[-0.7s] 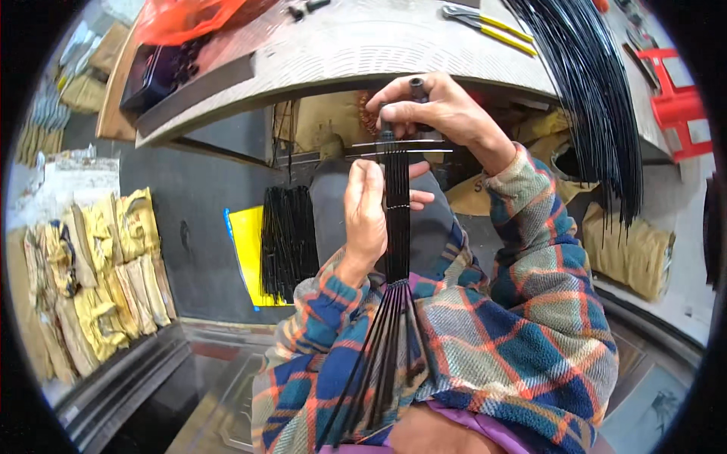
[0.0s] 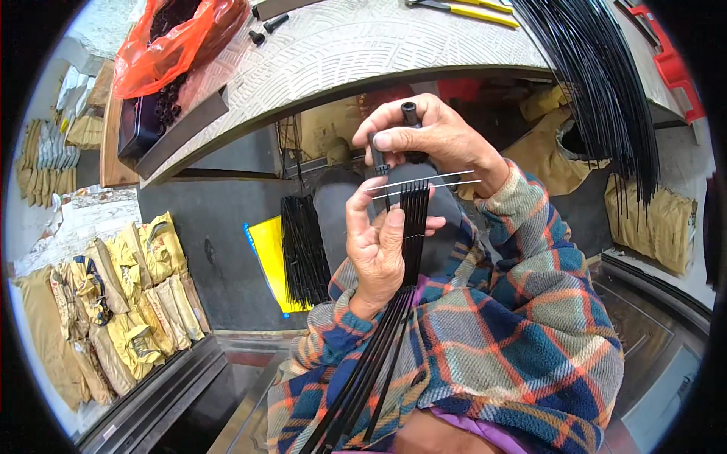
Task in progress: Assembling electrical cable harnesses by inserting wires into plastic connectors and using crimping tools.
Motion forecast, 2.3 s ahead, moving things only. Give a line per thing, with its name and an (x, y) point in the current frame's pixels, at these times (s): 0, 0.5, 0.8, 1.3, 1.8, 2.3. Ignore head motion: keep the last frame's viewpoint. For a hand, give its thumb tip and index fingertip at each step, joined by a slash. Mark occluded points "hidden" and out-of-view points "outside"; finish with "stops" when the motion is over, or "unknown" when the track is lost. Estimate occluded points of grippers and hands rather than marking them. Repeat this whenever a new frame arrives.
black plastic tubular connector: (378, 155) (382, 161) (383, 161) (385, 163) (381, 183) (365, 169)
black plastic tubular connector: (412, 127) (410, 131) (408, 132) (399, 131) (393, 138) (460, 174)
left hand: (396, 209)/(379, 178) (402, 214)/(379, 177) (403, 213)/(380, 175) (403, 213)/(381, 175) (394, 206)/(377, 188) (380, 199)/(364, 176)
right hand: (377, 144)/(361, 141) (373, 146)/(375, 145) (372, 146)/(378, 143) (364, 145)/(378, 146) (360, 171)/(379, 156) (495, 138)/(413, 119)

